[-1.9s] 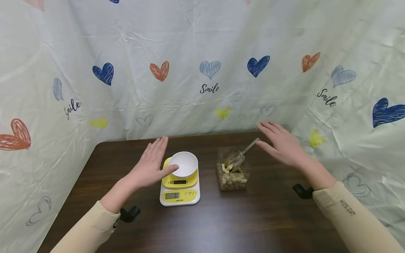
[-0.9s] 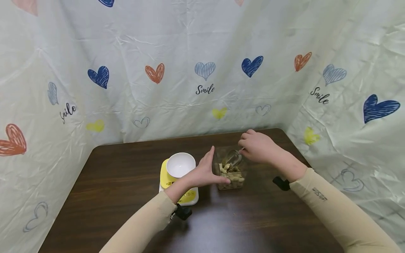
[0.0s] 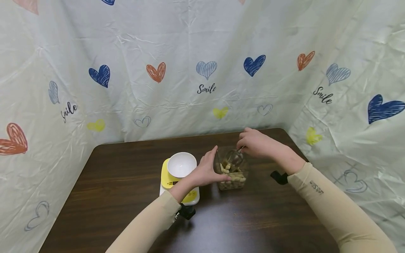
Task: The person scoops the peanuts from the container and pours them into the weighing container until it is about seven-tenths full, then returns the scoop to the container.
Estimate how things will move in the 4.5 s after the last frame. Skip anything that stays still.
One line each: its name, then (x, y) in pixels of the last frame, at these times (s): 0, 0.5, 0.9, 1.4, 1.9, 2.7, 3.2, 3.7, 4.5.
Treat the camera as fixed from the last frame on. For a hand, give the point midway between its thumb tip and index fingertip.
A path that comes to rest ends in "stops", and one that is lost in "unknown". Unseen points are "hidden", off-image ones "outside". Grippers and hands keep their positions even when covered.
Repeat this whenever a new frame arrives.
metal scoop: (235, 158) (235, 159) (232, 161) (234, 160) (235, 161) (236, 160) (236, 157) (236, 157) (241, 150)
scoopful of peanuts: hidden hidden hidden (228, 169) (229, 169) (230, 169) (230, 166) (230, 166) (233, 157)
right hand: (245, 152) (246, 153) (241, 156) (245, 154) (248, 155) (249, 154) (249, 152) (249, 151) (255, 145)

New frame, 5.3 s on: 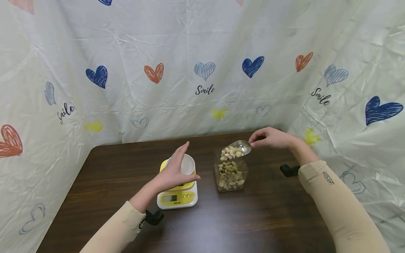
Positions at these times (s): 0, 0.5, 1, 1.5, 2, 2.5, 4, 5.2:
metal scoop: (240, 148) (227, 146) (208, 148) (200, 150) (197, 153) (196, 151) (228, 142) (233, 155)
scoopful of peanuts: (231, 153) (218, 150) (200, 152) (192, 154) (189, 159) (179, 170) stops
left hand: (199, 159) (178, 164) (181, 166) stops
right hand: (256, 145) (244, 143) (225, 144) (216, 146) (212, 147) (211, 145) (245, 136) (245, 146)

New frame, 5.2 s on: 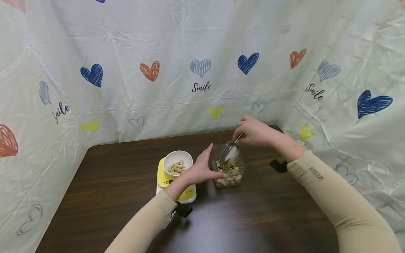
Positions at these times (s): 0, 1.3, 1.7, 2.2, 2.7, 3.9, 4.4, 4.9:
metal scoop: (230, 151) (229, 160) (228, 160) (227, 161) (227, 160) (230, 157) (228, 154) (230, 151)
right hand: (242, 142) (237, 153) (237, 152) (236, 154) (236, 154) (242, 148) (242, 146) (243, 143)

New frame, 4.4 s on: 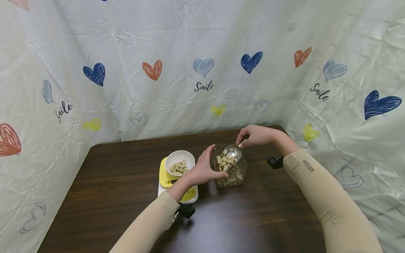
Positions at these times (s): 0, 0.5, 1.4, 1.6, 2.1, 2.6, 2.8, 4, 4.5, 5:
metal scoop: (231, 154) (232, 152) (232, 155) (232, 153) (235, 152) (234, 153) (234, 149) (200, 147) (196, 149) (202, 146)
scoopful of peanuts: (225, 162) (225, 159) (225, 162) (225, 161) (229, 159) (227, 159) (226, 154) (193, 152) (184, 161) hidden
left hand: (226, 159) (226, 159) (226, 159) (226, 158) (226, 159) (226, 159) (224, 158) (181, 164) stops
right hand: (245, 146) (246, 144) (245, 147) (245, 144) (250, 143) (249, 145) (249, 143) (217, 142) (210, 143) (218, 139)

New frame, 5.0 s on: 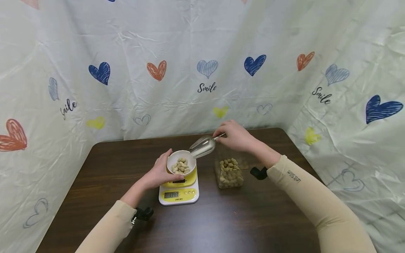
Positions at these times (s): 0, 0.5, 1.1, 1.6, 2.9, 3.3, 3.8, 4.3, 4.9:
metal scoop: (204, 146) (222, 139) (238, 145) (233, 154) (231, 163) (232, 162) (233, 158) (234, 157) (233, 155)
left hand: (182, 162) (193, 153) (223, 158) (228, 159) stops
right hand: (220, 140) (241, 134) (255, 141) (247, 148) (241, 159) (242, 157) (246, 151) (247, 149) (245, 147)

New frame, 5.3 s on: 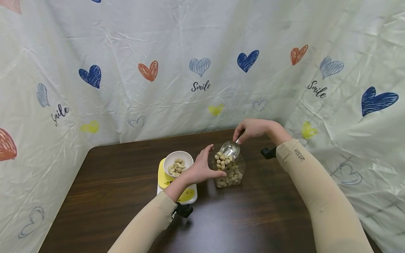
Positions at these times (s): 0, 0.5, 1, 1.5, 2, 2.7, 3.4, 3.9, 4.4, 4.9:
metal scoop: (230, 151) (231, 149) (230, 150) (230, 153) (230, 153) (231, 146) (223, 141) (209, 144) (200, 147) (193, 150)
scoopful of peanuts: (223, 160) (223, 158) (222, 157) (224, 163) (224, 162) (225, 153) (215, 147) (201, 150) (192, 155) (183, 161)
left hand: (225, 158) (225, 158) (225, 159) (225, 159) (224, 159) (224, 158) (196, 156) (177, 162) (178, 165) (179, 165)
right hand: (242, 142) (244, 140) (244, 141) (242, 144) (242, 143) (245, 137) (239, 134) (226, 138) (215, 142) (208, 143)

